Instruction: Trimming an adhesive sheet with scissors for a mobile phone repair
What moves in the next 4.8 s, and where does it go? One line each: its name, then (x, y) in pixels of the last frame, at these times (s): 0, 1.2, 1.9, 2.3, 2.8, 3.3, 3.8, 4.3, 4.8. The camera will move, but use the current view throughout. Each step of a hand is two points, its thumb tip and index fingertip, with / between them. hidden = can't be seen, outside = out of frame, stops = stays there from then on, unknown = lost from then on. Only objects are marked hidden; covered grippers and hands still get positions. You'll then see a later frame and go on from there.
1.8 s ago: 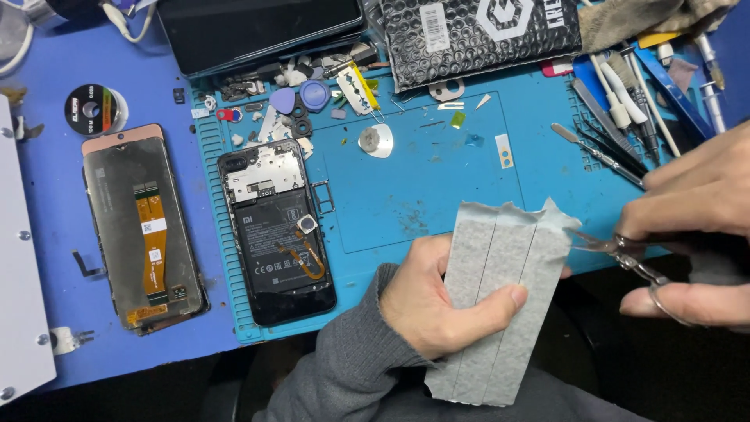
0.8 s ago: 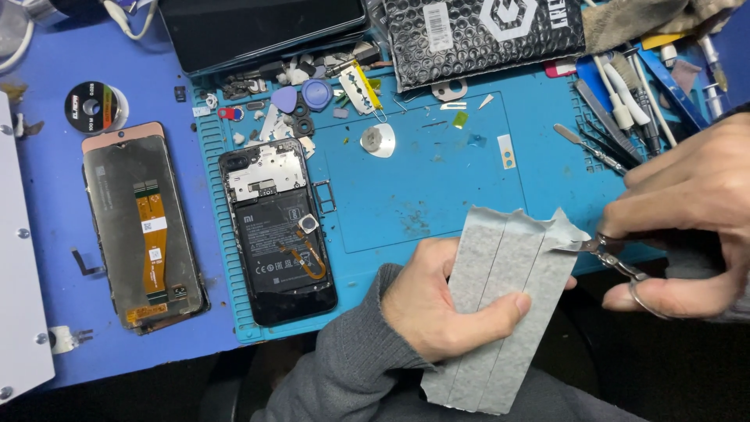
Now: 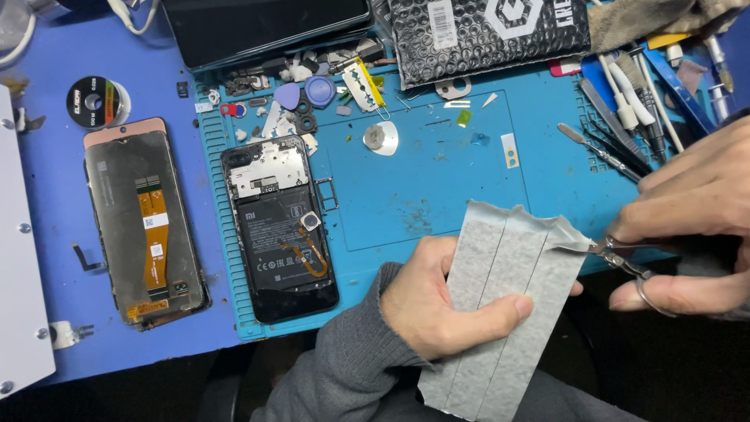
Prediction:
small metal scissors: (618, 259) (655, 298) (629, 264) (613, 262) (614, 257) (609, 261) (613, 256) (621, 252) (629, 267)
left hand: (533, 304)/(558, 272) (529, 294)/(550, 268) (529, 303)/(512, 300) (531, 308)/(515, 305) (529, 304)/(529, 291) (529, 309)/(523, 303) (529, 309)/(518, 304) (529, 309)/(512, 303) (532, 316)/(495, 312)
right hand: (611, 301)/(606, 264) (654, 355)/(620, 302) (633, 323)/(607, 277) (617, 312)/(603, 269) (616, 307)/(592, 271) (607, 310)/(593, 279) (616, 306)/(582, 263) (626, 296)/(588, 255) (640, 319)/(590, 261)

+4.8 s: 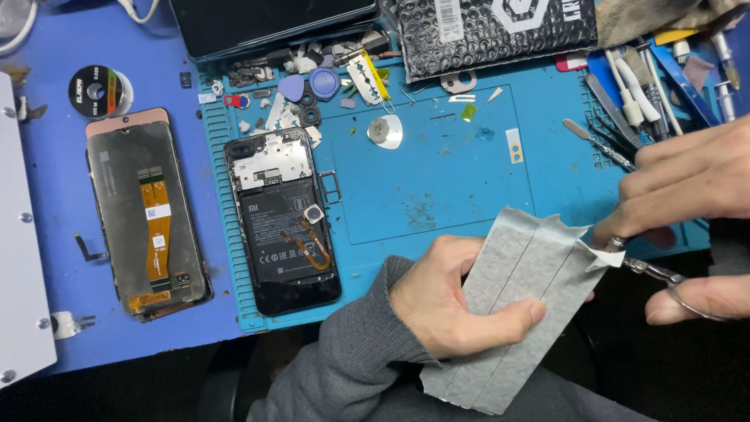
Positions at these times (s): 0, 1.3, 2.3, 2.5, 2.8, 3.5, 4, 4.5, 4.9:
small metal scissors: (633, 263) (623, 257) (614, 243) (615, 241) (631, 245) (628, 254) (603, 249) stops
left hand: (536, 309)/(499, 305) (539, 299)/(509, 297) (536, 297)/(537, 284) (537, 300)/(541, 279) (535, 302)/(524, 295) (538, 304)/(517, 298) (536, 303)/(526, 292) stops
right hand: (643, 314)/(593, 257) (632, 311)/(621, 278) (626, 292)/(587, 250) (634, 284)/(596, 232) (638, 305)/(602, 245) (634, 307)/(599, 253) (611, 291)/(584, 236) (621, 285)/(584, 233) (612, 290)/(572, 238)

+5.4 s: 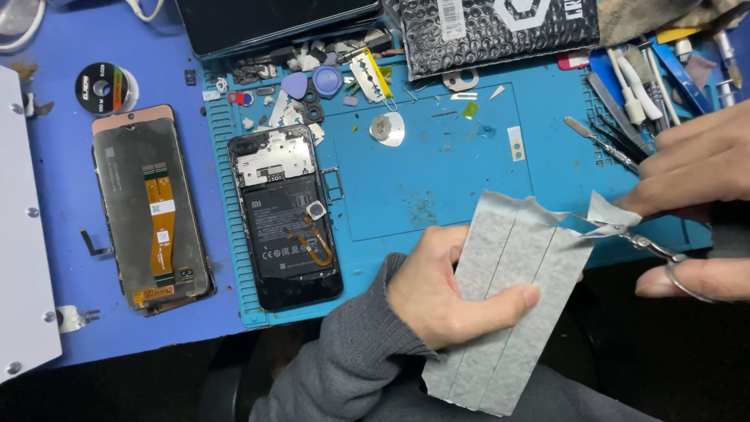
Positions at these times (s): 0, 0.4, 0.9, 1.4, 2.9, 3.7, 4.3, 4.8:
small metal scissors: (635, 237) (604, 242) (581, 236) (589, 232) (618, 258) (583, 246) (584, 242) (573, 242)
crumpled adhesive sheet offcut: hidden hidden hidden (558, 219) (585, 231) (555, 227) (554, 223) (547, 226)
left hand: (533, 294)/(530, 283) (536, 291)/(529, 278) (536, 290)/(523, 283) (535, 293)/(533, 278) (536, 298)/(509, 291) (538, 302)/(533, 283) (539, 302)/(523, 291) (539, 302)/(518, 291)
right hand: (636, 294)/(590, 241) (614, 277)/(591, 225) (586, 274)/(570, 220) (612, 268)/(569, 220) (626, 309)/(604, 265) (590, 293)/(573, 242) (595, 278)/(579, 238) (579, 280)/(560, 234)

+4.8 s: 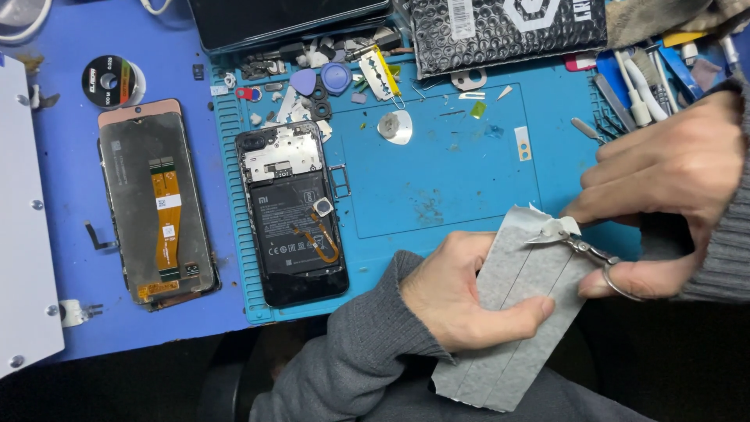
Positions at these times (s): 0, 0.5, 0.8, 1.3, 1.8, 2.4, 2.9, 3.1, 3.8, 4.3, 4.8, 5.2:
grey adhesive-covered sheet: (519, 314) (518, 315) (518, 314) (517, 317) (516, 319) (513, 321) (512, 333) (512, 333) (519, 333) (523, 331) (520, 340) (519, 341)
small metal scissors: (579, 244) (580, 244) (583, 239) (572, 248) (573, 239) (567, 243) (577, 253) (584, 250) (635, 227) (647, 265) (601, 258) (597, 257)
crumpled adhesive sheet offcut: (554, 227) (553, 227) (558, 222) (549, 228) (546, 221) (536, 225) (545, 233) (547, 231) (542, 222) (552, 237) (545, 232) (541, 229)
left hand: (546, 304)/(524, 292) (547, 305)/(533, 290) (545, 305)/(526, 291) (546, 307)/(530, 292) (543, 308)/(518, 296) (543, 311)/(522, 300) (546, 323)/(509, 311) (545, 325)/(524, 312) (553, 329)/(557, 303) (557, 331)/(543, 320) (557, 335)/(531, 326) (556, 334)/(533, 326)
right hand: (586, 282)/(567, 235) (578, 282)/(562, 233) (591, 282)/(573, 231) (574, 290)/(573, 238) (589, 289)/(560, 243) (579, 290)/(585, 244) (587, 296)/(622, 253) (603, 291)/(601, 249) (646, 282)/(619, 243) (665, 331)/(657, 298) (626, 307)/(607, 272) (615, 301)/(591, 264)

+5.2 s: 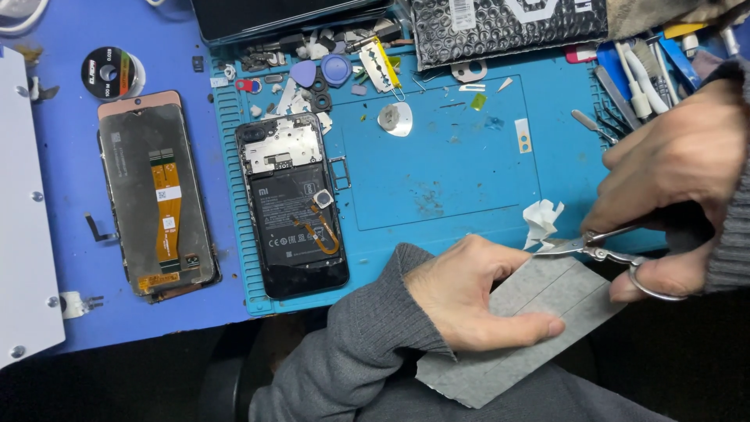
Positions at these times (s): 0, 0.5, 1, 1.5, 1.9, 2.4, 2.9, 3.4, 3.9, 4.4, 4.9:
grey adhesive-covered sheet: (519, 331) (521, 330) (523, 327) (520, 250) (498, 236) (492, 232) stops
small metal scissors: (598, 249) (610, 246) (640, 219) (710, 186) (655, 192) (546, 332) (583, 180) (576, 184) (572, 190) stops
crumpled adhesive sheet offcut: (541, 219) (544, 222) (591, 185) (678, 126) (624, 145) (529, 329) hidden hidden hidden hidden hidden
left hand: (557, 323)/(533, 315) (556, 327)/(558, 311) (558, 329)/(555, 312) (519, 228)/(494, 149) (489, 314)/(399, 197) (564, 342)/(558, 304) (489, 333)/(492, 304) (475, 312)/(497, 282) (493, 285)/(480, 236) (485, 365)/(502, 334) (451, 394)/(450, 390)
right hand: (615, 291)/(591, 256) (633, 290)/(594, 245) (650, 276)/(623, 234) (681, 237)/(661, 163) (643, 234)/(631, 177) (555, 350)/(565, 302) (594, 200)/(581, 155) (592, 205)/(583, 169) (526, 314)/(492, 311) (522, 383)/(520, 378) (459, 416)/(446, 389)

